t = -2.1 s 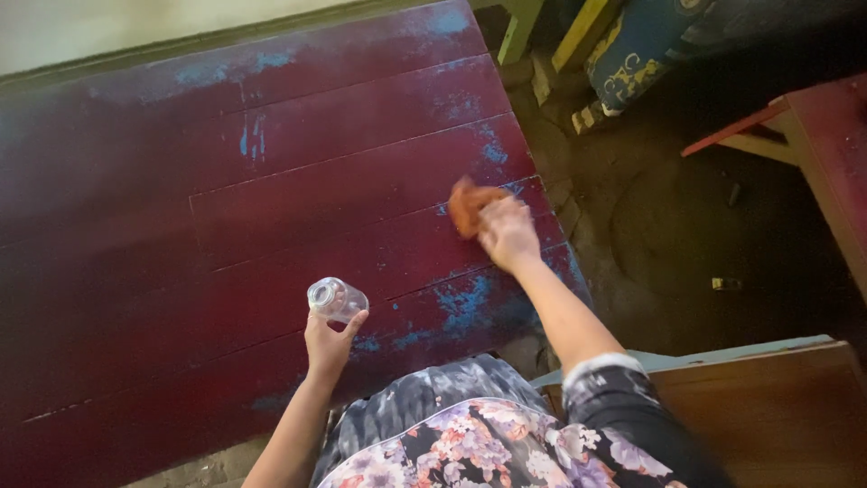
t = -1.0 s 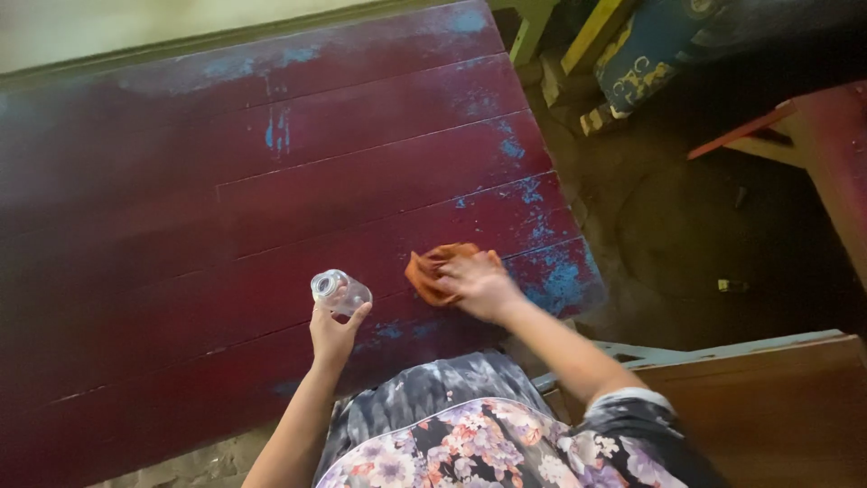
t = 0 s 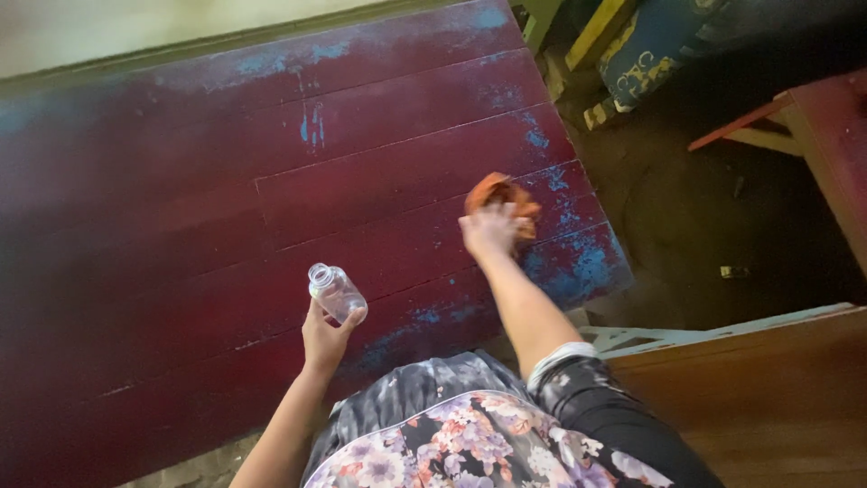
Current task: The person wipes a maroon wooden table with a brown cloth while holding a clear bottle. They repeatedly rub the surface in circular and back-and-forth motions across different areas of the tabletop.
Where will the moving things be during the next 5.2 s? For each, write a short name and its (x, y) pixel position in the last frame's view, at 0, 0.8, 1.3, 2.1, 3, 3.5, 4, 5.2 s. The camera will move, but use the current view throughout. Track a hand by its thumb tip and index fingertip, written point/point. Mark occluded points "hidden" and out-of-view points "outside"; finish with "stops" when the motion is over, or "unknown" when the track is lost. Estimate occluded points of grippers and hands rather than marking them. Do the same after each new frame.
orange-brown cloth: (503, 206) (459, 247) (454, 243) (433, 287) (505, 205) (471, 269) (478, 265) (538, 206)
clear plastic bottle: (337, 294) (314, 299) (334, 292) (366, 302) (369, 285) (382, 278) (398, 278) (395, 287)
left hand: (365, 310)/(330, 290) (337, 317)/(307, 295) (361, 308)/(330, 283) (393, 317)/(360, 295) (400, 300)/(367, 277) (411, 293)/(378, 270) (424, 296)/(393, 271) (418, 303)/(393, 281)
right hand: (461, 220)/(473, 212) (426, 279)/(425, 257) (467, 261)/(463, 257) (419, 328)/(411, 283) (498, 215)/(511, 206) (473, 297)/(462, 265) (472, 286)/(469, 259) (517, 218)/(536, 191)

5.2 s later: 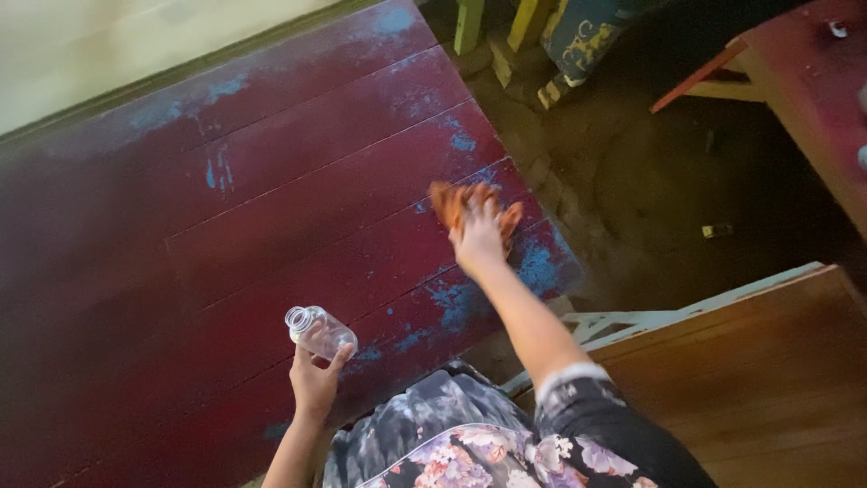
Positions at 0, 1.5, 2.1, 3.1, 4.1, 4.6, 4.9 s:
orange-brown cloth: (473, 214) (478, 289) (516, 277) (506, 294) (466, 294) (449, 267) (454, 256)
clear plastic bottle: (321, 333) (341, 300) (348, 299) (345, 306) (345, 316) (347, 322) (331, 323)
left hand: (347, 347)/(321, 326) (366, 316)/(344, 291) (375, 316)/(346, 292) (372, 324)/(344, 297) (373, 336)/(345, 306) (368, 341)/(348, 313) (355, 341)/(331, 313)
right hand: (453, 230)/(468, 198) (487, 307)/(473, 276) (545, 272)/(526, 285) (500, 313)/(520, 284) (466, 316)/(482, 287) (438, 298)/(453, 265) (481, 258)/(465, 242)

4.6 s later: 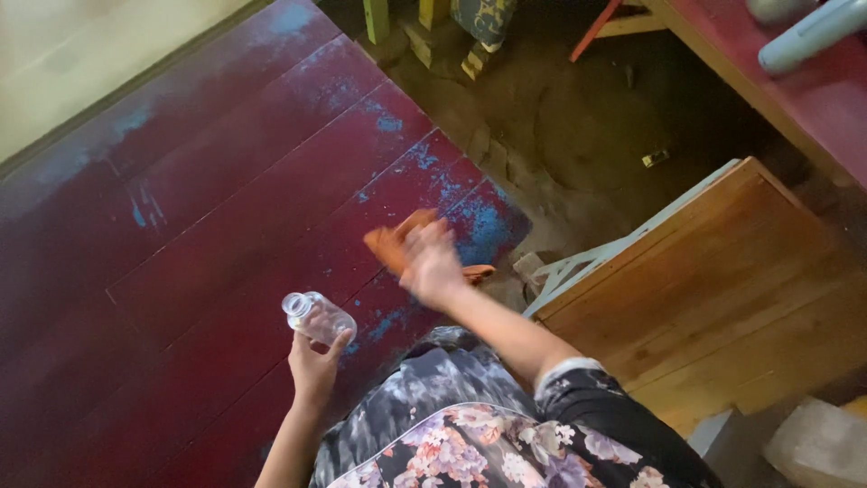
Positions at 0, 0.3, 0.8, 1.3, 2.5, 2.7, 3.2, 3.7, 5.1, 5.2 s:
orange-brown cloth: (409, 244) (412, 233) (372, 247) (352, 233) (370, 219) (358, 273) (344, 262) (395, 207) (374, 193) (405, 172)
clear plastic bottle: (320, 320) (303, 324) (295, 329) (297, 326) (296, 316) (291, 317) (289, 324) (286, 339) (265, 347) (268, 347)
left hand: (345, 333)/(319, 312) (331, 335)/(301, 315) (323, 336)/(293, 319) (324, 333)/(294, 317) (321, 322)/(293, 307) (319, 322)/(287, 308) (321, 329)/(284, 316) (317, 342)/(280, 330) (300, 348)/(260, 338) (300, 351)/(260, 341)
right hand: (405, 276)/(411, 241) (438, 229)/(419, 217) (382, 269)/(367, 240) (351, 271)/(333, 238) (352, 262)/(358, 231) (377, 300)/(352, 287) (342, 300)/(334, 280) (372, 239)/(378, 215) (371, 209)/(358, 202) (367, 212)/(369, 182)

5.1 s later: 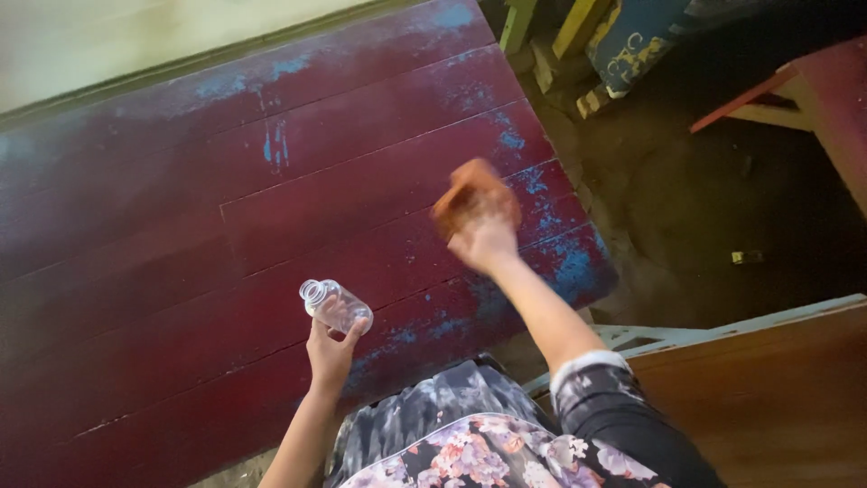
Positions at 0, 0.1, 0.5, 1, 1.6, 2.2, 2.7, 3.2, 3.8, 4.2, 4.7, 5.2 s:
orange-brown cloth: (475, 201) (510, 190) (452, 213) (445, 250) (449, 230) (423, 228) (406, 269) (450, 175) (479, 140) (386, 171) (369, 215) (428, 158)
clear plastic bottle: (336, 308) (337, 309) (359, 296) (398, 246) (412, 228) (370, 281) (357, 275) (352, 273) (335, 264) (325, 265) (333, 263) (332, 271)
left hand: (366, 321)/(333, 298) (365, 323)/(332, 301) (386, 317)/(359, 293) (426, 281)/(414, 245) (435, 264)/(413, 230) (387, 308)/(371, 281) (382, 298)/(357, 270) (380, 292)/(358, 269) (359, 280)/(344, 259) (349, 280)/(332, 258) (355, 278)/(341, 256) (356, 284)/(340, 263)
right hand: (467, 214)/(458, 203) (460, 215)/(473, 188) (431, 229)/(419, 219) (443, 219)/(425, 218) (450, 222)/(443, 192) (471, 262)/(454, 250) (382, 301)/(375, 271) (399, 209)/(426, 175) (432, 159)/(459, 130) (391, 187)/(382, 153) (373, 253)/(359, 224) (408, 182)/(415, 158)

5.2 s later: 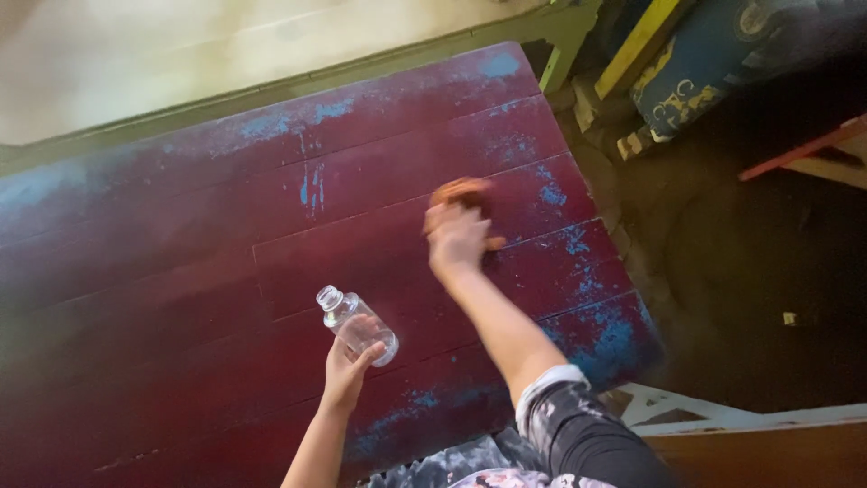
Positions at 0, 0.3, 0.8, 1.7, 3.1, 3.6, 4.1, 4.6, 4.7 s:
orange-brown cloth: (463, 207) (380, 279) (490, 248) (395, 331) (475, 242) (440, 226) (350, 299) (437, 181) (340, 216)
clear plastic bottle: (358, 327) (356, 324) (370, 328) (339, 362) (324, 258) (326, 246) (307, 261) (265, 318) (266, 318)
left hand: (381, 344)/(366, 316) (381, 344)/(366, 315) (394, 347)/(378, 319) (364, 376)/(339, 356) (302, 262)/(309, 248) (318, 278)/(302, 232) (323, 296)/(286, 266) (287, 345)/(246, 323) (286, 346)/(246, 323)
right hand: (441, 230)/(449, 207) (395, 289)/(386, 265) (467, 282)/(473, 264) (377, 360)/(365, 349) (483, 254)/(471, 240) (454, 246)/(443, 231) (326, 313)/(304, 300) (434, 206)/(436, 195) (340, 256)/(341, 234)

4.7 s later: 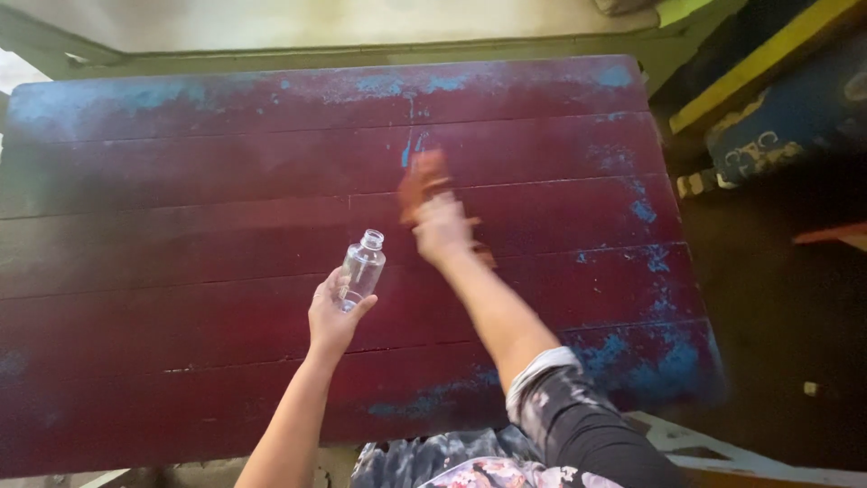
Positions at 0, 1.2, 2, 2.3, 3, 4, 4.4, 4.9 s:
orange-brown cloth: (429, 192) (415, 196) (486, 274) (585, 237) (586, 271) (407, 325) (493, 317) (409, 364)
clear plastic bottle: (360, 271) (368, 295) (431, 268) (421, 285) (410, 308) (345, 321) (336, 321) (350, 337)
left hand: (376, 302)/(340, 272) (386, 322)/(349, 293) (450, 295)/(416, 261) (441, 311)/(406, 278) (427, 336)/(395, 300) (355, 350)/(334, 312) (344, 349)/(324, 311) (358, 365)/(340, 325)
right hand: (421, 230)/(426, 210) (438, 209)/(444, 189) (484, 299)/(484, 272) (549, 261)/(567, 244) (558, 287)/(574, 272) (382, 360)/(385, 329) (465, 334)/(494, 307) (414, 390)/(402, 368)

